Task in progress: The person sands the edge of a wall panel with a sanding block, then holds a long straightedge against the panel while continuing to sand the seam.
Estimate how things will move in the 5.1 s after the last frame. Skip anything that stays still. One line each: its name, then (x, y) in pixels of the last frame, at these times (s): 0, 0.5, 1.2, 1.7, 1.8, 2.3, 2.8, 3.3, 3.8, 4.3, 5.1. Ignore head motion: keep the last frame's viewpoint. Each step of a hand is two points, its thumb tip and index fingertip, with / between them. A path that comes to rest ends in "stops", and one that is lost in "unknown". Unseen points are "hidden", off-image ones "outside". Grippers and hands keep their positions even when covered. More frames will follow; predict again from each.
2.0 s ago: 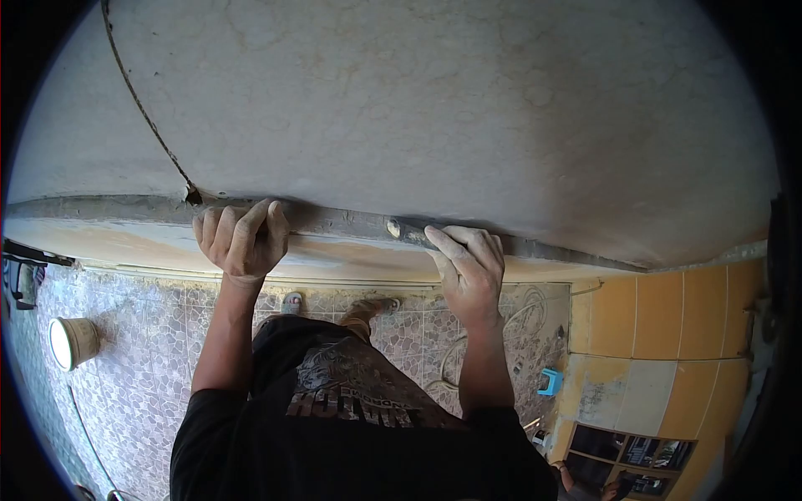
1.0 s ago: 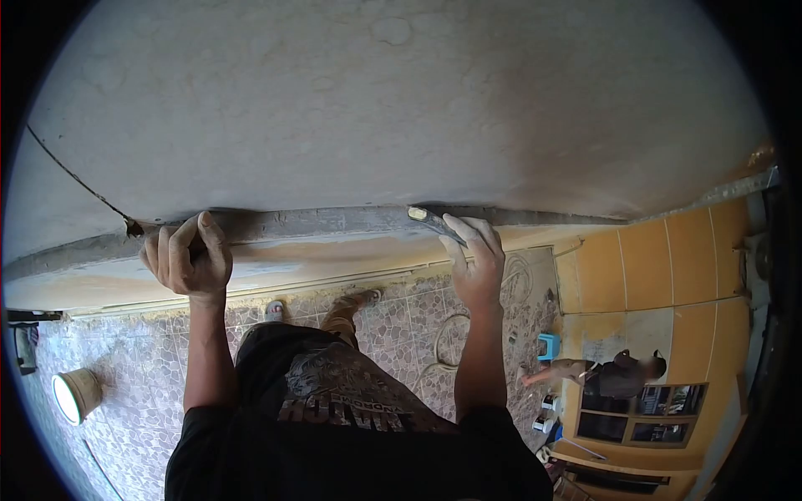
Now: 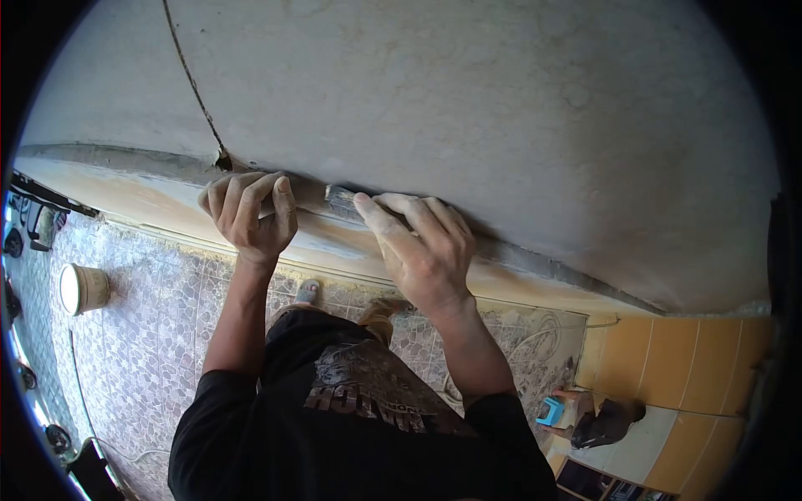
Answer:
wooden sanding block wrapped in dark sandpaper: (367, 208) (333, 195) (398, 232) (402, 215) (360, 208) (376, 207) (454, 233) (400, 213) (429, 225) (434, 229) (499, 249)
left hand: (281, 172)/(277, 177) (254, 172)/(252, 175) (268, 175)/(263, 177) (264, 176)/(260, 181) (269, 175)/(263, 179) (266, 173)/(261, 177) (269, 165)/(263, 175) (325, 171)/(314, 188) (308, 171)/(303, 185) (308, 175)/(301, 187) (311, 182)/(306, 186)
right hand: (385, 221)/(369, 196) (356, 213)/(324, 185) (407, 244)/(384, 221) (414, 230)/(399, 208) (376, 222)/(353, 198) (396, 225)/(369, 195) (439, 240)/(429, 212) (372, 214)/(361, 193) (407, 226)/(419, 212) (411, 225)/(430, 213) (464, 241)/(494, 234)

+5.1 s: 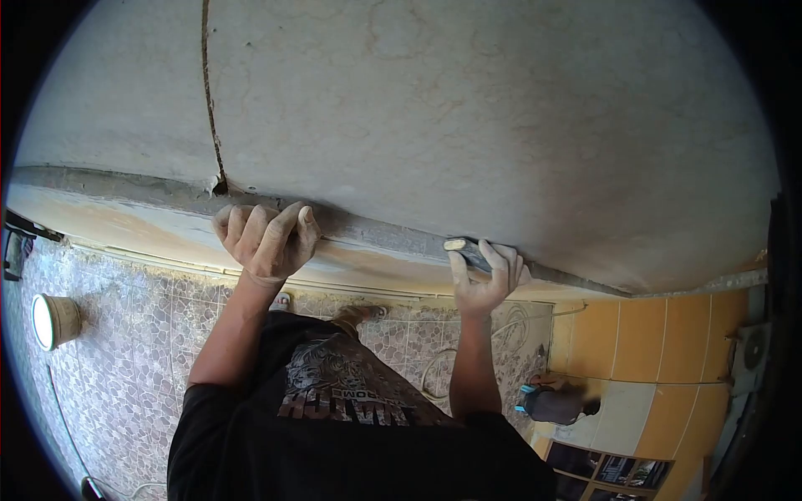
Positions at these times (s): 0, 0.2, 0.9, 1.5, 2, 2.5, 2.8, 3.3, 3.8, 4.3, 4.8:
wooden sanding block wrapped in dark sandpaper: (481, 256) (437, 246) (501, 265) (493, 278) (461, 286) (508, 308) (502, 312) (509, 302) (527, 292) (548, 294) (532, 293)
left hand: (303, 203)/(299, 208) (300, 200)/(294, 206) (292, 199)/(285, 204) (294, 196)/(286, 203) (296, 191)/(289, 204) (395, 253)/(394, 245) (478, 309)/(494, 266) (506, 300)/(518, 266) (522, 293)/(533, 260) (470, 285)/(481, 260) (476, 295)/(494, 264)
right hand: (447, 250)/(476, 243) (400, 247)/(435, 234) (467, 253)/(501, 252) (490, 274)/(502, 269) (479, 283)/(478, 267) (514, 308)/(516, 294) (520, 312)/(512, 297) (519, 299)/(508, 289) (541, 292)/(531, 284) (540, 297)/(553, 283) (525, 294)/(534, 281)

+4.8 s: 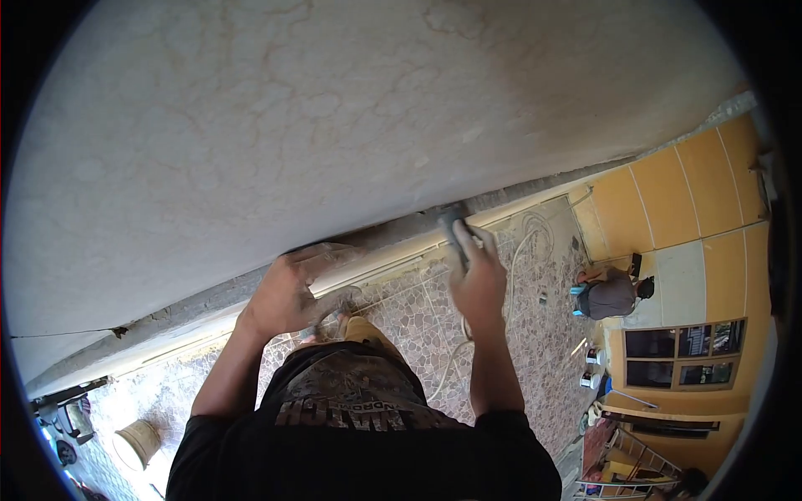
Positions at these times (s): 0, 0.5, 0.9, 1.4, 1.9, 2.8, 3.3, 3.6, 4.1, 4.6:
wooden sanding block wrapped in dark sandpaper: (460, 240) (429, 247) (425, 250) (433, 255) (434, 252) (437, 246) (398, 259) (416, 247) (468, 237) (477, 235)
left hand: (352, 296)/(359, 251) (351, 295)/(356, 252) (359, 299)/(363, 250) (410, 310)/(427, 259) (678, 327)/(698, 309) (423, 275)/(433, 254) (363, 277)/(371, 264) (356, 281)/(362, 264) stops
right hand: (450, 246)/(458, 224) (417, 259)/(426, 228) (423, 266)/(425, 235) (427, 266)/(425, 232) (465, 274)/(467, 254) (431, 264)/(432, 230) (399, 277)/(396, 249) (408, 268)/(412, 241) (464, 244)/(465, 222) (468, 241)/(471, 220)

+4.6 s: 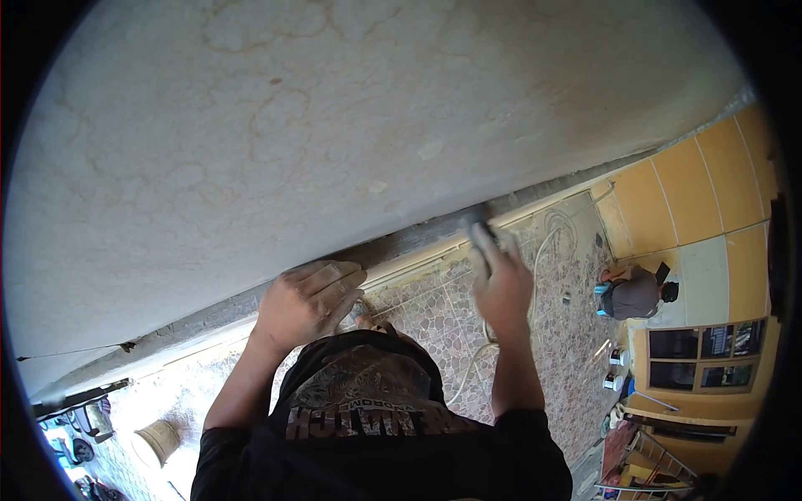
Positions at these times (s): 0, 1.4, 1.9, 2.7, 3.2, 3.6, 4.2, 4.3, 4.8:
wooden sanding block wrapped in dark sandpaper: (484, 244) (381, 286) (480, 264) (512, 259) (468, 225) (463, 233) (457, 234) (454, 232) (415, 248)
left hand: (357, 291)/(358, 278) (304, 316)/(301, 310) (331, 300)/(328, 292) (511, 268)/(491, 225) (475, 236)/(473, 213) (476, 248)/(473, 216) (470, 239)/(463, 219) (466, 239)/(457, 219) (433, 244)/(420, 228)
right hand: (475, 250)/(478, 228) (374, 305)/(374, 276) (475, 278)/(478, 246) (517, 236)/(492, 254) (509, 215)/(517, 206) (501, 218)/(506, 208) (494, 216)/(499, 210) (495, 216)/(500, 209) (514, 210)/(519, 196)

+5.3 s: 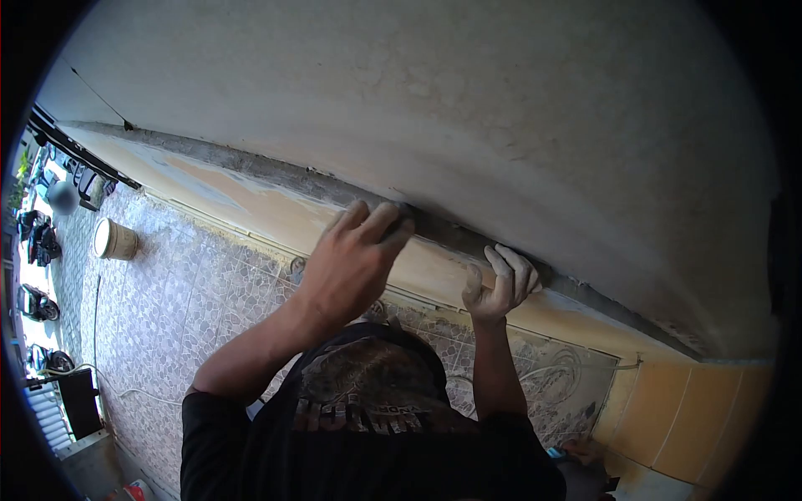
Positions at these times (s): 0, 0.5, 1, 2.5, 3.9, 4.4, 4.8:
wooden sanding block wrapped in dark sandpaper: (388, 222) (403, 251) (416, 239) (394, 227) (477, 304) (501, 296) (506, 266)
left hand: (391, 245)/(404, 221) (416, 269)/(443, 257) (432, 264)/(463, 253) (402, 252)/(433, 242) (446, 287)/(465, 257) (431, 272)/(459, 246) (386, 229)/(387, 211)
right hand: (467, 262)/(487, 250) (443, 270)/(468, 247) (500, 279)/(522, 260) (501, 280)/(523, 259) (467, 323)/(495, 305) (485, 302)/(502, 286) (497, 286)/(494, 262)

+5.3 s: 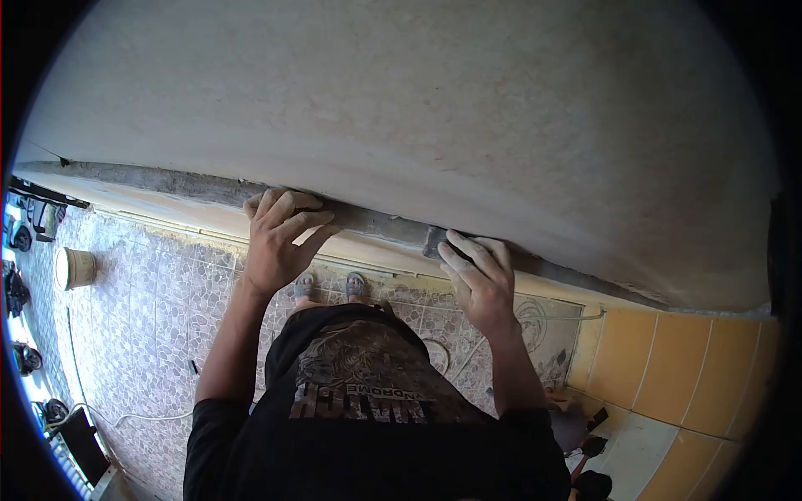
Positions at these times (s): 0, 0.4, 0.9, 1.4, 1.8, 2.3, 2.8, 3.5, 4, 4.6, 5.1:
wooden sanding block wrapped in dark sandpaper: (452, 248) (439, 249) (421, 243) (454, 248) (451, 250) (473, 265) (503, 277) (452, 272) (459, 287) (495, 281) (428, 262)
left hand: (332, 230)/(327, 217) (331, 232)/(327, 221) (327, 235)/(326, 223) (328, 236)/(329, 221) (329, 236)/(329, 220) (329, 232)/(327, 219) (359, 241)/(365, 236) (353, 242)/(367, 236) stops
right hand: (448, 265)/(441, 245) (432, 268)/(424, 247) (414, 265)/(407, 243) (438, 264)/(433, 242) (443, 266)/(440, 248) (463, 281)/(461, 259) (484, 284)/(495, 262) (432, 284)/(448, 258) (440, 296)/(459, 271) (482, 283)/(503, 263) (423, 281)/(448, 247)

